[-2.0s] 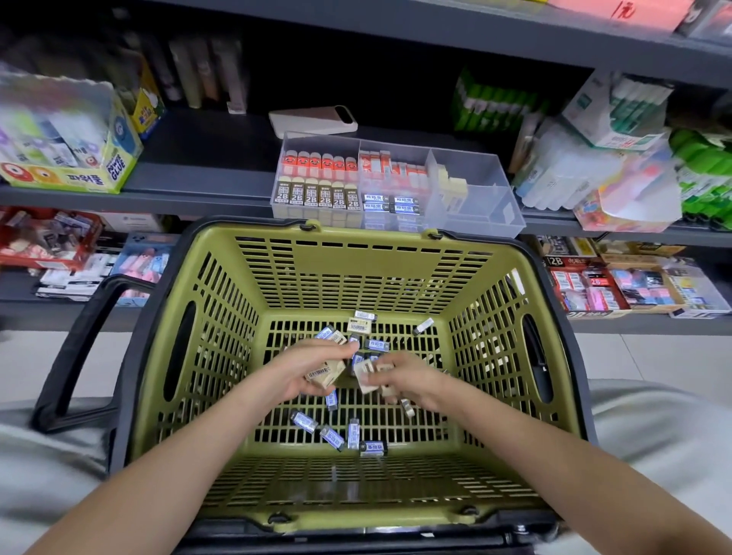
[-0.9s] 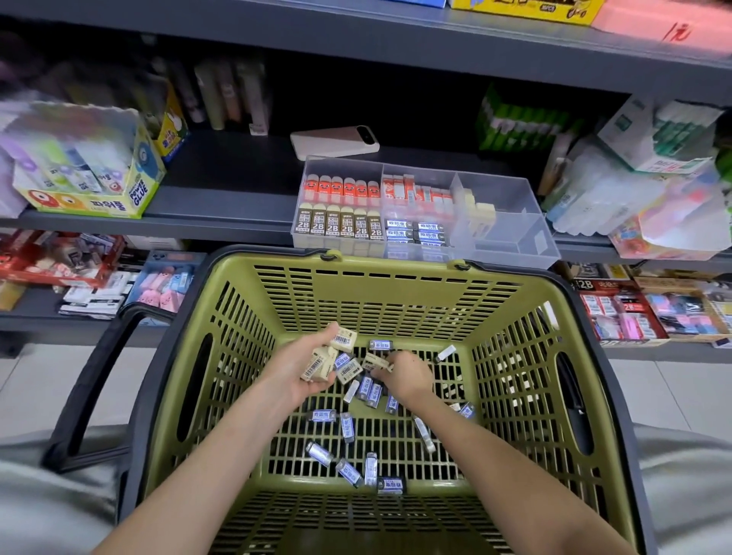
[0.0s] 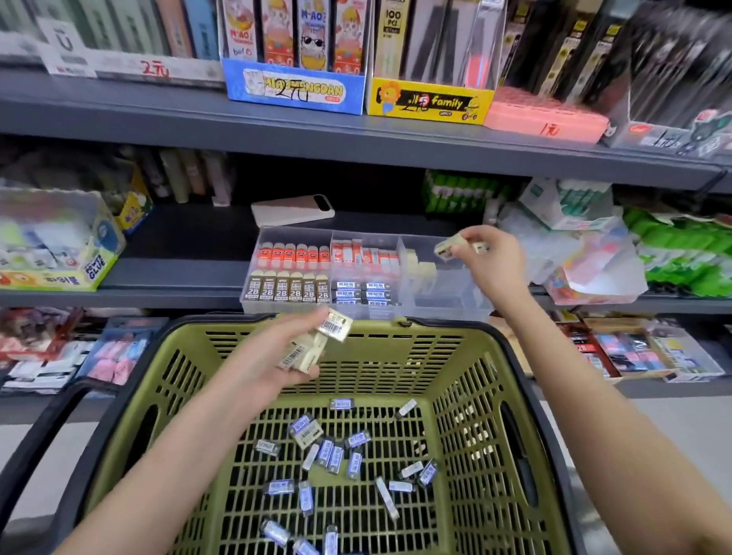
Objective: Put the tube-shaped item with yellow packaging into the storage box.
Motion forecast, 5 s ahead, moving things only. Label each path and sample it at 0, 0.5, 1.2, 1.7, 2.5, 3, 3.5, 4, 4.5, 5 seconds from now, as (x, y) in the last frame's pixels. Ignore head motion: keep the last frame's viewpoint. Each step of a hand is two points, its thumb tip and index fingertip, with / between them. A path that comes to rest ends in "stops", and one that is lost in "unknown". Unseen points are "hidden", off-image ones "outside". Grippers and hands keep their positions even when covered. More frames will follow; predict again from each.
bunch of pale yellow erasers: (304, 351) (340, 281) (344, 276) (342, 277) (365, 286) (361, 284) (365, 283) (367, 283) (365, 280) (375, 278)
pale yellow eraser: (450, 247) (429, 254) (444, 236) (431, 247) hidden hidden hidden hidden hidden hidden
pale yellow eraser: (335, 325) (366, 257) (368, 254) (367, 254) (413, 243) (440, 271) hidden hidden hidden hidden
pale yellow eraser: hidden hidden hidden hidden hidden hidden (374, 286) (379, 289) (455, 253) (442, 265)
left hand: (332, 313)/(336, 325) (365, 243)/(360, 258) (366, 241)/(364, 257) (366, 241)/(363, 256) (387, 247)/(392, 265) (384, 244)/(388, 268) (382, 242)/(392, 268) (385, 238)/(400, 270) (378, 262)/(389, 272) (392, 271)/(394, 273)
right hand: (455, 242)/(456, 236) (428, 256)/(418, 256) (443, 240)/(439, 229) (429, 245)/(420, 244) (416, 249)/(415, 247) (442, 259)/(440, 270) (385, 266)/(381, 257) (387, 291)/(380, 270) (457, 244)/(455, 238) (444, 250)/(433, 258)

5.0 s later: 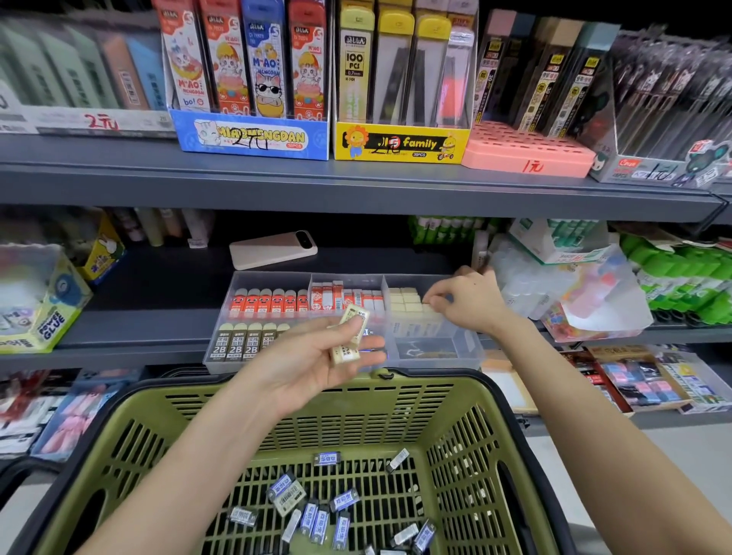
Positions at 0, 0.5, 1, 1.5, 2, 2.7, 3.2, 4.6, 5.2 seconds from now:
bunch of pale yellow erasers: (348, 338) (362, 351) (356, 339) (367, 339) (412, 318) (428, 300) stops
pale yellow eraser: (289, 498) (289, 498) (289, 498) (289, 498) (289, 498) (289, 498) (289, 498) hidden (251, 547)
black eraser with blue label: (280, 485) (280, 485) (280, 485) (280, 485) (280, 485) (280, 485) (280, 485) (272, 499) (280, 487)
2B eraser in dark sleeve: (398, 459) (398, 459) (398, 459) (398, 459) (398, 459) (398, 459) (398, 459) (392, 475) (387, 483)
left hand: (366, 328)/(372, 325) (404, 344)/(399, 337) (364, 336)/(368, 321) (373, 338)/(371, 320) (404, 332)/(398, 322) (375, 349)/(370, 325) (324, 367)/(324, 360) (288, 530)/(279, 508) outside/(263, 533)
right hand: (431, 289)/(421, 297) (392, 319)/(380, 325) (426, 284)/(424, 288) (413, 281)/(400, 285) (417, 310)/(412, 304) (424, 286)/(419, 285) (405, 355)/(400, 351) (393, 488)/(391, 463) (372, 490)/(386, 474)

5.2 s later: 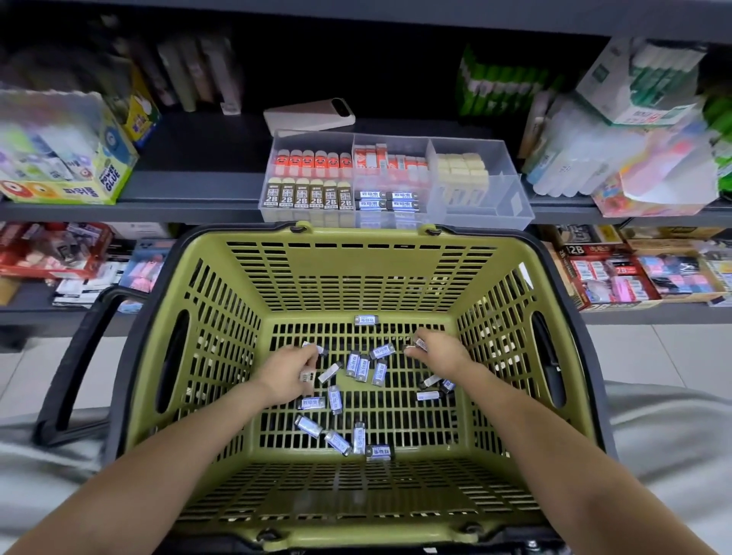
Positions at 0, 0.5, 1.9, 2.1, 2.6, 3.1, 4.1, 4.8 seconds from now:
pale yellow eraser: (307, 374) (321, 308) (201, 193) (202, 194) (208, 177) (292, 150) (401, 170) (498, 172)
black eraser with blue label: (334, 323) (353, 293) (217, 166) (219, 168) (247, 158) (394, 178) hidden hidden
2B eraser in dark sleeve: (419, 342) hidden (272, 201) (273, 195) hidden hidden (270, 187) (270, 187)
left hand: (310, 384)/(314, 368) (354, 277)/(363, 278) (201, 148)/(206, 157) (201, 150)/(208, 158) (231, 140)/(233, 137) (305, 167)/(311, 133) (420, 193)/(395, 160) (415, 204)/(416, 183)
right hand: (405, 346)/(416, 337) (344, 266)/(339, 293) (257, 196)/(262, 185) (271, 188)/(267, 184) (261, 158)/(254, 156) (398, 182)/(399, 176) (412, 185)/(398, 193) (493, 163)/(501, 170)

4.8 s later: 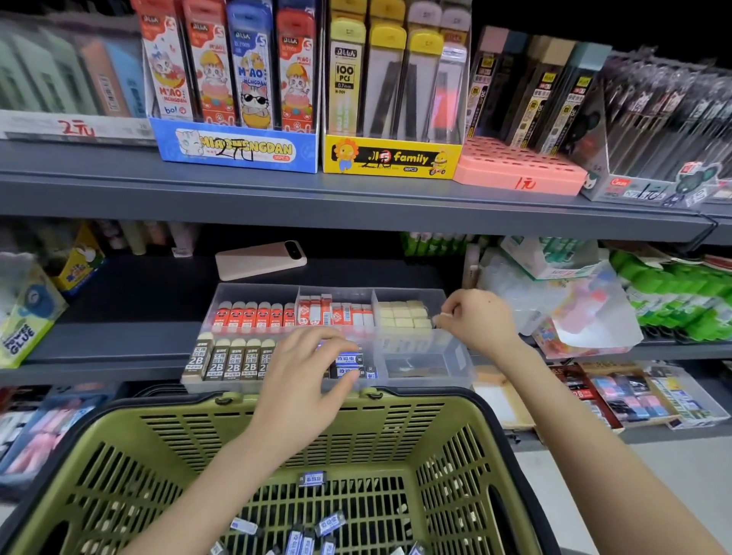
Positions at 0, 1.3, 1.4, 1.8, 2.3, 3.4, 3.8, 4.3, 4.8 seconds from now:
bunch of black erasers with blue labels: hidden hidden (264, 529) (291, 543) (254, 541) (269, 541) (246, 521) (242, 521) (268, 506)
black eraser with blue label: hidden hidden hidden hidden hidden hidden outside (328, 543) (317, 491)
left hand: (355, 369)/(356, 345) (280, 541)/(287, 525) (281, 536)/(289, 525) (316, 514)/(323, 511) (273, 495)/(289, 524) (279, 491)/(306, 520) (264, 481)/(267, 504) (286, 509)/(270, 504) (310, 501)/(300, 505)
right hand: (435, 312)/(444, 317) outside/(367, 540) outside/(372, 529) (296, 549)/(293, 526) outside/(390, 547) outside/(281, 496) outside/(286, 525) outside/(329, 531) (294, 522)/(301, 481)

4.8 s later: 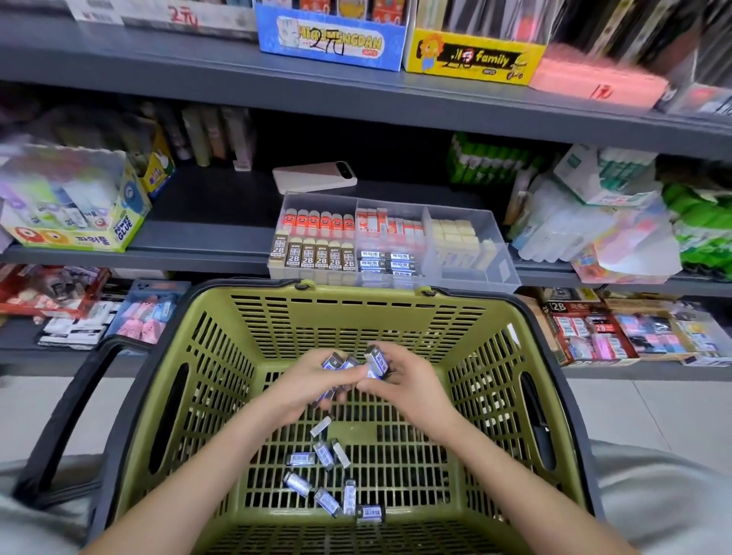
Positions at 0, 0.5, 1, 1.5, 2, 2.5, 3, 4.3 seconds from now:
bunch of black erasers with blue labels: (335, 372) (305, 323) (285, 260) (286, 266) (311, 292) (323, 308) (316, 305) (306, 298)
black eraser with blue label: (376, 363) (412, 275) (374, 253) (370, 253) hidden hidden hidden hidden
black eraser with blue label: hidden (346, 316) (324, 242) (325, 249) (348, 255) (379, 242) (370, 255) hidden
black eraser with blue label: hidden hidden hidden hidden hidden hidden (327, 306) (375, 247)
left hand: (370, 370)/(360, 375) (340, 308)/(339, 313) (313, 236)/(315, 240) (312, 243)/(315, 255) (340, 260)/(351, 273) (345, 281)/(357, 300) (340, 288)/(357, 288) (317, 263)/(327, 279)
right hand: (358, 384)/(362, 357) (403, 273)/(401, 261) (381, 243)/(381, 238) (375, 247)/(379, 253) (344, 269)/(341, 242) (374, 250)/(383, 242) (377, 247)/(371, 239) (380, 246)/(368, 235)

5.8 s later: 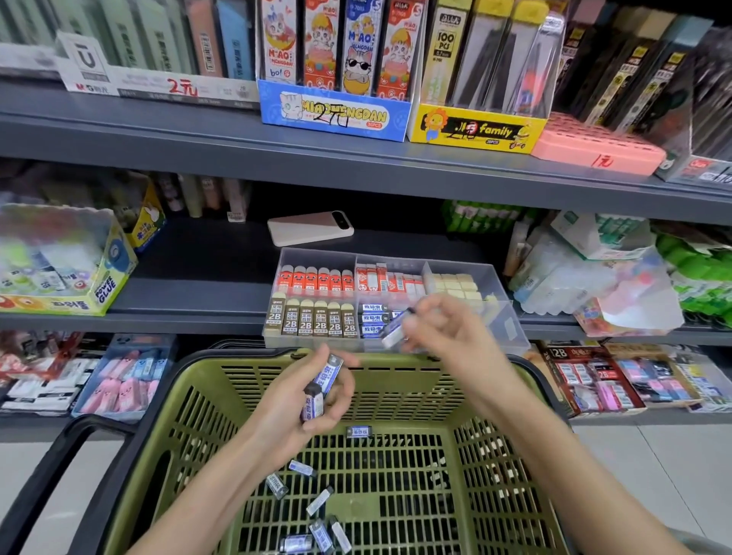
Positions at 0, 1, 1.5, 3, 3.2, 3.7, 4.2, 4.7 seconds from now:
bunch of black erasers with blue labels: (321, 386) (318, 376) (317, 404) (355, 345) (383, 341) (441, 312) (410, 312) (405, 323)
black eraser with blue label: (327, 373) (330, 355) (353, 353) hidden hidden hidden hidden hidden
left hand: (330, 348)/(362, 365) (324, 341)/(356, 352) (342, 352)/(360, 365) (357, 354)/(362, 327) (383, 344)/(392, 332) (435, 330)/(434, 299) (311, 368)/(314, 352) (269, 412)/(275, 397)
right hand: (398, 323)/(407, 317) (406, 311)/(412, 324) (353, 349)/(353, 337) (387, 320)/(374, 303) (386, 339)/(382, 316) (444, 300)/(426, 316) (390, 318)/(402, 305) (351, 451)/(352, 439)

